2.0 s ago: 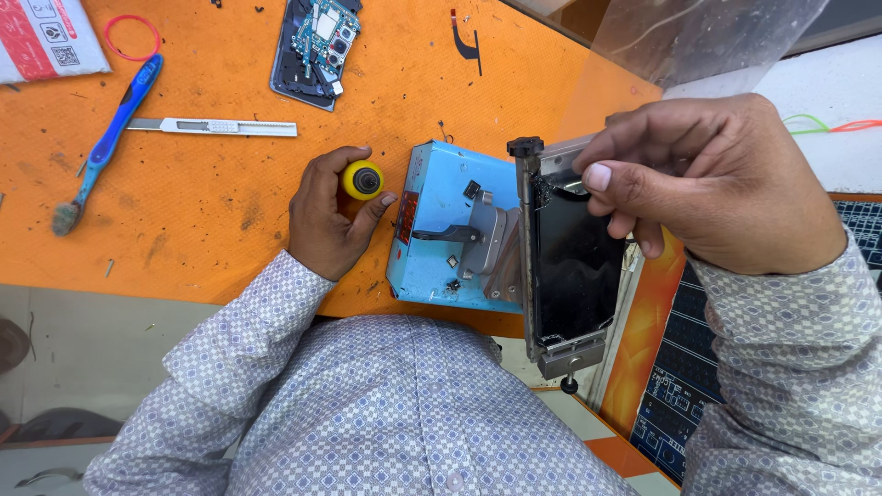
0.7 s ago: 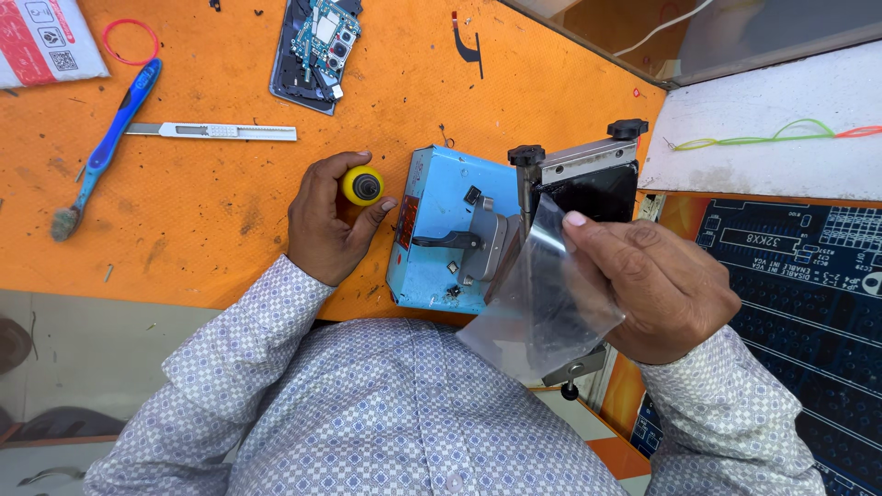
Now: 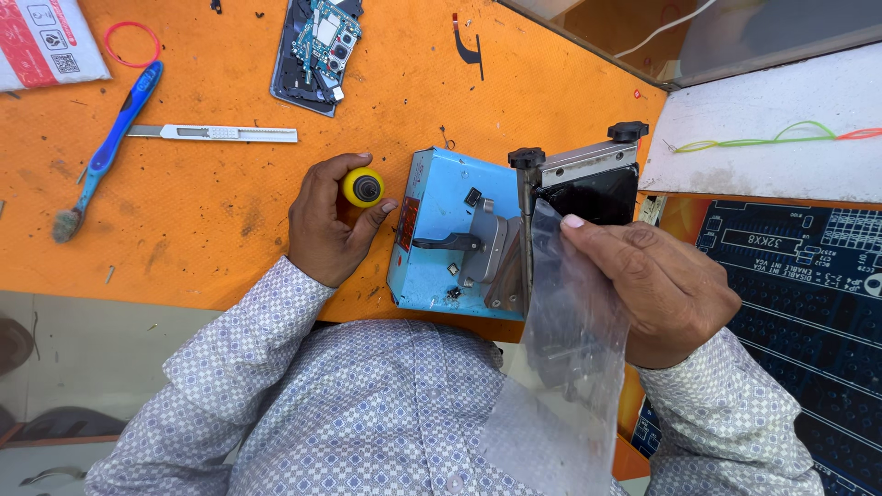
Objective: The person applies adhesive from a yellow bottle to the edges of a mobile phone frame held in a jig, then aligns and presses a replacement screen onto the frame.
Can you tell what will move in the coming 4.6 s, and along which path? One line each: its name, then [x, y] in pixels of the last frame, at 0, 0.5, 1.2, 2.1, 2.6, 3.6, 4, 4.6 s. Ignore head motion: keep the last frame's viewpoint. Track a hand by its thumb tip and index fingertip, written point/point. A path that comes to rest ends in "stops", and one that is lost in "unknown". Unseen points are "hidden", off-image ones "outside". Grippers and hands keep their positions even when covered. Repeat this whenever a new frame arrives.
clear plastic sheet: [565, 358] [555, 351] [638, 352] [719, 125] [692, 76] [682, 69] [701, 77] [722, 108]
right hand: [571, 253]/[573, 215] [567, 251]/[579, 213] [554, 254]/[572, 216] [602, 201]/[595, 189] [595, 186]/[592, 171] [593, 184]/[578, 172] [596, 192]/[590, 180] [601, 199]/[595, 192]

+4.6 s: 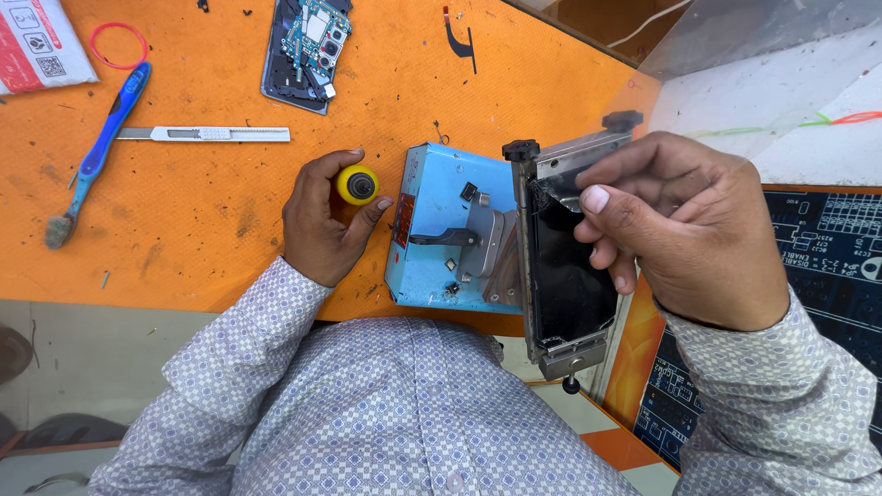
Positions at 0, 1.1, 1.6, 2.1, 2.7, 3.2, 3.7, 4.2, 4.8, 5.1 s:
yellow squeeze bottle with black nozzle: [356, 186] [356, 186] [356, 186] [356, 186] [356, 186] [356, 186] [356, 186] [357, 185] [398, 185] [412, 146]
clear plastic sheet: [717, 96] [723, 103] [687, 288] [719, 117] [693, 249] [628, 270] [684, 248] [718, 161] [722, 148] [720, 175]
left hand: [388, 200]/[354, 157] [389, 200]/[354, 157] [388, 201]/[354, 158] [388, 200]/[355, 159] [389, 200]/[355, 157] [388, 200]/[353, 158] [389, 201]/[360, 152] [390, 202]/[360, 153] [419, 202]/[400, 148] [401, 139]/[433, 112]
right hand: [597, 192]/[590, 185] [589, 197]/[582, 190] [605, 200]/[597, 181] [593, 187]/[588, 170] [597, 194]/[594, 161] [586, 225]/[591, 159] [605, 188]/[591, 150] [587, 178]/[576, 167] [592, 179]/[585, 170] [591, 176]/[578, 162]

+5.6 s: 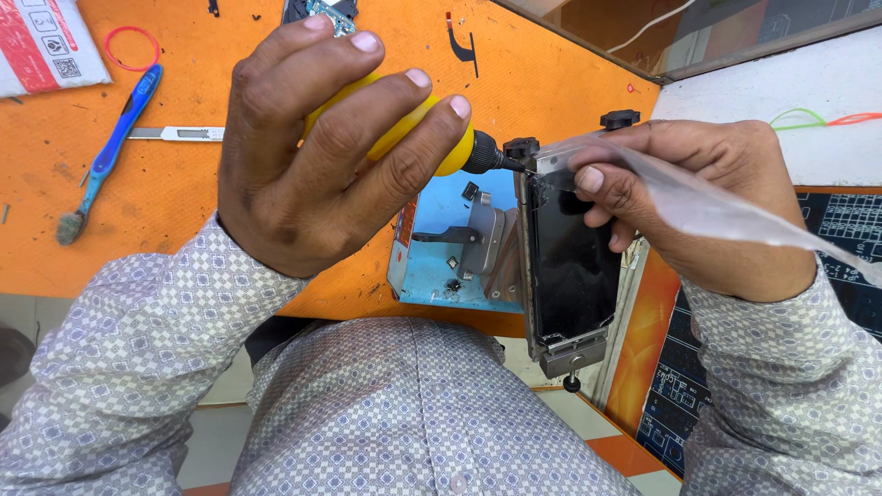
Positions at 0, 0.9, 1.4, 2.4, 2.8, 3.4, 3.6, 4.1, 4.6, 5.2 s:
yellow squeeze bottle with black nozzle: [407, 128] [338, 160] stops
clear plastic sheet: [710, 204] [714, 161] [660, 253] [712, 185] [719, 162] [667, 125] [638, 131] [483, 80] [497, 74] [496, 74]
left hand: [408, 155]/[446, 108] [381, 171]/[335, 127] [381, 186]/[328, 131] [373, 182]/[319, 132] [370, 179]/[323, 134] stops
right hand: [584, 177]/[577, 157] [591, 171]/[576, 157] [587, 207]/[579, 151] [632, 147]/[590, 128] [602, 163]/[583, 142] [572, 144]/[555, 145] [571, 140]/[553, 139] [554, 150]/[548, 146] [558, 160]/[563, 159] [559, 165]/[563, 155]

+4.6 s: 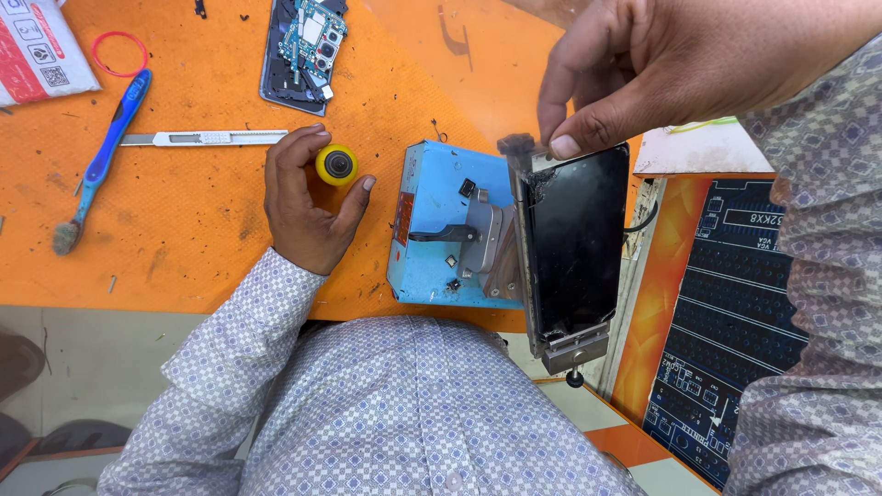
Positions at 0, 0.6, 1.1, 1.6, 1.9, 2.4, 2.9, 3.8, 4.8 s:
clear plastic sheet: [489, 69] [489, 69] [494, 66] [501, 66] [494, 65] [494, 66] [499, 67] [710, 179] [553, 289]
right hand: [554, 154]/[559, 154] [555, 159]/[559, 149] [555, 162]/[564, 150] [561, 164]/[567, 153] [563, 161]/[563, 154] [568, 161]/[566, 156] [557, 166]/[568, 155] [575, 146]/[599, 144] [580, 224]/[578, 212]

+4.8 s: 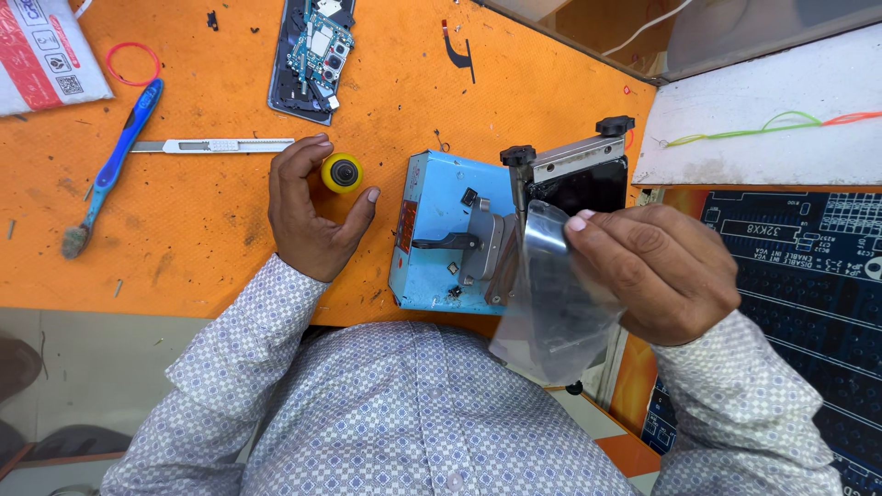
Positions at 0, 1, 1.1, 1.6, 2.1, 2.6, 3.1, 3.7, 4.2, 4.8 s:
clear plastic sheet: [551, 296] [493, 265] [483, 274] [467, 275] [473, 260] [515, 267] [512, 325] [519, 271] [704, 129] [686, 139]
right hand: [577, 233]/[576, 221] [546, 230]/[550, 231] [544, 233]/[546, 231] [530, 235]/[542, 234] [533, 230]/[541, 218] [590, 214]/[600, 208] [557, 255]/[554, 242] [569, 240]/[562, 226] [620, 204]/[621, 192] [579, 200]/[586, 187]

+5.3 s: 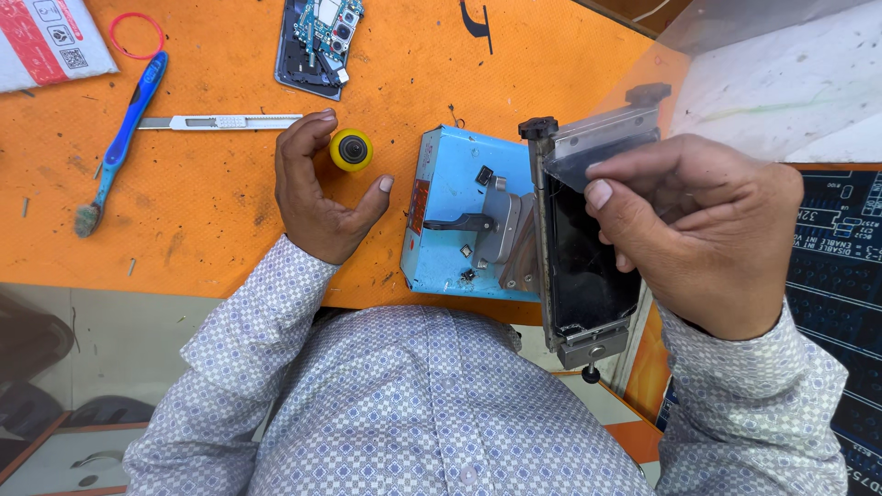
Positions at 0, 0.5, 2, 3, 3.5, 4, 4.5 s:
clear plastic sheet: [717, 96] [571, 246] [780, 162] [782, 185] [640, 322] [604, 254] [627, 252]
left hand: [384, 178]/[328, 122] [378, 177]/[321, 126] [526, 249]/[537, 180] [519, 242]/[552, 217] [451, 281]/[417, 281] [374, 231]/[349, 245] [375, 228]/[349, 242]
right hand: [598, 177]/[600, 167] [595, 185]/[617, 158] [701, 212]/[702, 203] [672, 198]/[681, 189] [626, 220]/[637, 194] [609, 206]/[610, 177] [617, 187]/[619, 148]

